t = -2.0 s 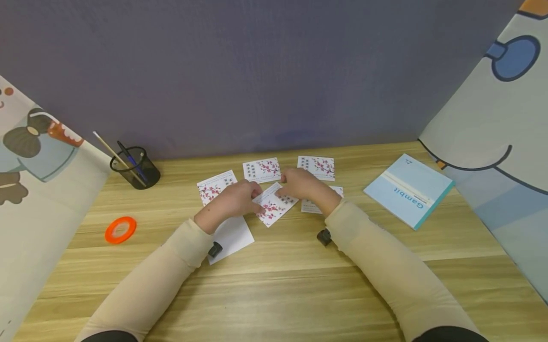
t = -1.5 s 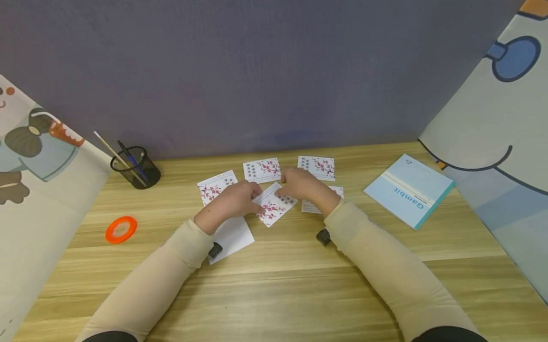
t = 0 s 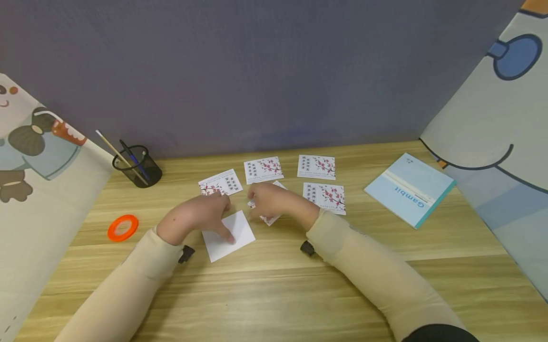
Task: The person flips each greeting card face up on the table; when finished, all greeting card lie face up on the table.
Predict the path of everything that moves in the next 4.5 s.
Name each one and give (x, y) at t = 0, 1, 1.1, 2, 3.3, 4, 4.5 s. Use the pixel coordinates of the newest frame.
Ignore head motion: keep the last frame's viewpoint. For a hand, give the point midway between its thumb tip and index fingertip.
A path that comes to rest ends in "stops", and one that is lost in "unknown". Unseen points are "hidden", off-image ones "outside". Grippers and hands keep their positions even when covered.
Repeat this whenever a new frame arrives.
white greeting card with pink blossoms: (229, 236) (229, 236) (229, 236) (229, 235) (228, 229) (227, 220) (227, 213)
left hand: (231, 229) (226, 237) (226, 237) (224, 239) (222, 230) (221, 220) (219, 213)
right hand: (250, 208) (243, 223) (243, 223) (244, 225) (241, 216) (242, 207) (242, 199)

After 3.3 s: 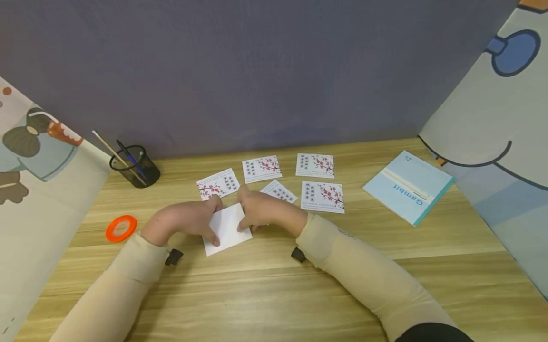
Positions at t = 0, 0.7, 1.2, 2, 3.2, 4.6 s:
white greeting card with pink blossoms: (226, 229) (225, 220) (225, 213) (226, 192) (233, 183) (229, 191)
left hand: (221, 229) (219, 220) (218, 213) (216, 196) (218, 188) (214, 174)
right hand: (240, 216) (240, 206) (240, 198) (243, 181) (242, 171) (247, 178)

